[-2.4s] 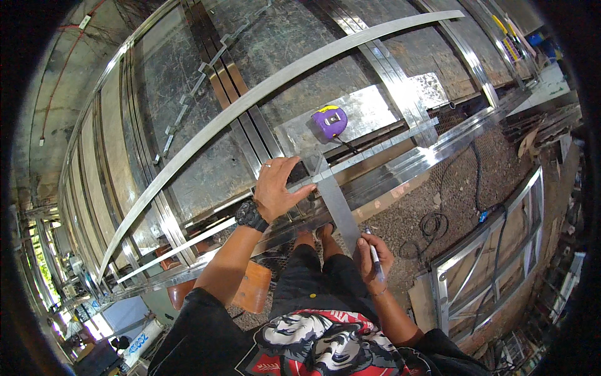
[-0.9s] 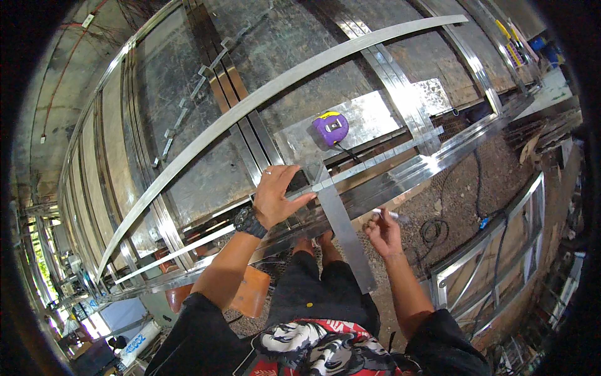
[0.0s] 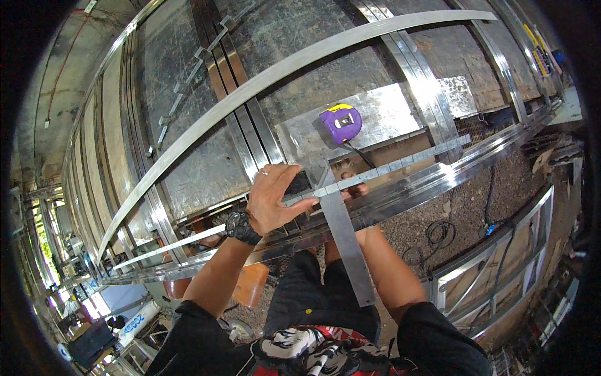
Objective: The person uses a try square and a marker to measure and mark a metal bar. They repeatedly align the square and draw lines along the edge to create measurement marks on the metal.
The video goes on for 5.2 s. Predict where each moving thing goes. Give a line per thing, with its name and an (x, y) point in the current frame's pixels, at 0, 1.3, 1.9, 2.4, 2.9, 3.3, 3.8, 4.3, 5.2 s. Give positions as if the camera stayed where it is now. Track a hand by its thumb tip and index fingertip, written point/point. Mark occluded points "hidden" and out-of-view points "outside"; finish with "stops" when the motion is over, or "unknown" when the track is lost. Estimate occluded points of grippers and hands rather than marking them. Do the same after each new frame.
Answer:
white marker pen: hidden hidden hidden hidden (395, 265) (383, 278) stops
narrow metal bar with marked lines: (306, 196) (306, 196) (306, 196) (307, 196) (304, 197) (305, 196) (314, 191) (315, 190) (322, 188)
left hand: (312, 203)/(300, 167) (312, 203)/(299, 169) (312, 203)/(300, 168) (314, 205)/(301, 168) (296, 211)/(283, 170) (302, 205)/(286, 173) (314, 204)/(301, 172) (303, 205)/(321, 193) (312, 201)/(329, 189)
right hand: (358, 178)/(345, 181) (347, 177)/(338, 185) (351, 184)/(342, 187) (381, 200)/(370, 194) (381, 257)/(380, 251) (368, 263)/(376, 257) stops

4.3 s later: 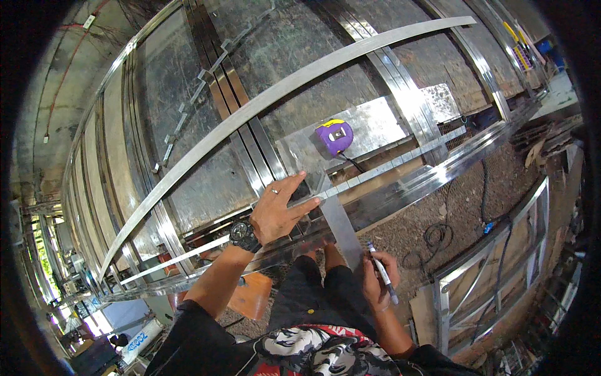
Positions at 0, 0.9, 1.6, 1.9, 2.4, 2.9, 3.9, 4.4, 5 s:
white marker pen: (382, 273) (382, 274) (382, 273) (383, 273) (384, 273) (396, 218) hidden hidden hidden
right hand: (367, 261)/(374, 255) (367, 261)/(373, 255) (368, 262)/(374, 255) (369, 261)/(375, 254) (369, 261)/(376, 254) (387, 206)/(379, 203) (350, 182)/(337, 189) (347, 186)/(336, 191) (350, 190)/(341, 192)

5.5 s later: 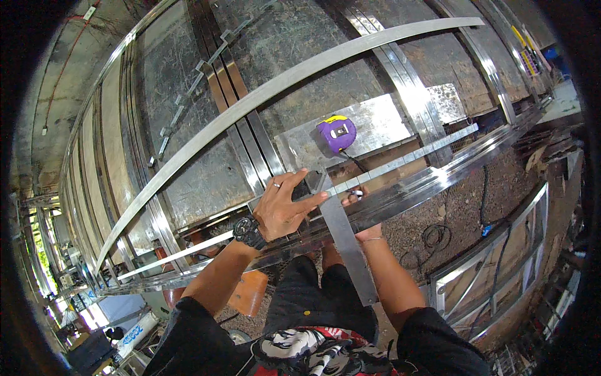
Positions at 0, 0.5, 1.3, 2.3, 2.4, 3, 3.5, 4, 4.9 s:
white marker pen: (357, 194) (389, 269) (380, 274) (379, 277) (379, 276) (377, 275) (376, 275) (377, 275) (354, 191)
narrow metal bar with marked lines: (318, 196) (315, 197) (327, 191) (337, 190) stops
left hand: (308, 209)/(326, 195) (314, 210)/(312, 175) (306, 210)/(302, 193) (308, 211)/(321, 199) stops
right hand: (368, 193)/(356, 191) (375, 258)/(377, 253) (368, 258)/(373, 255) (367, 263)/(372, 257) (367, 263)/(373, 257) (365, 261)/(369, 256) (365, 261)/(371, 255) (366, 260)/(371, 256) (363, 183)/(352, 183)

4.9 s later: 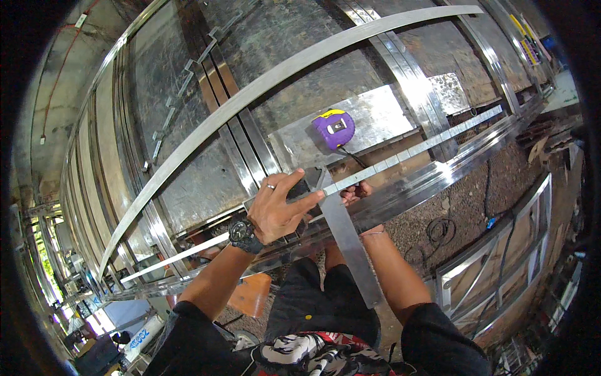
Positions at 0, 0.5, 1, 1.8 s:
right hand: (365, 180)/(352, 181) (353, 182)/(338, 187) (341, 180)/(329, 186) (348, 188)/(337, 191)

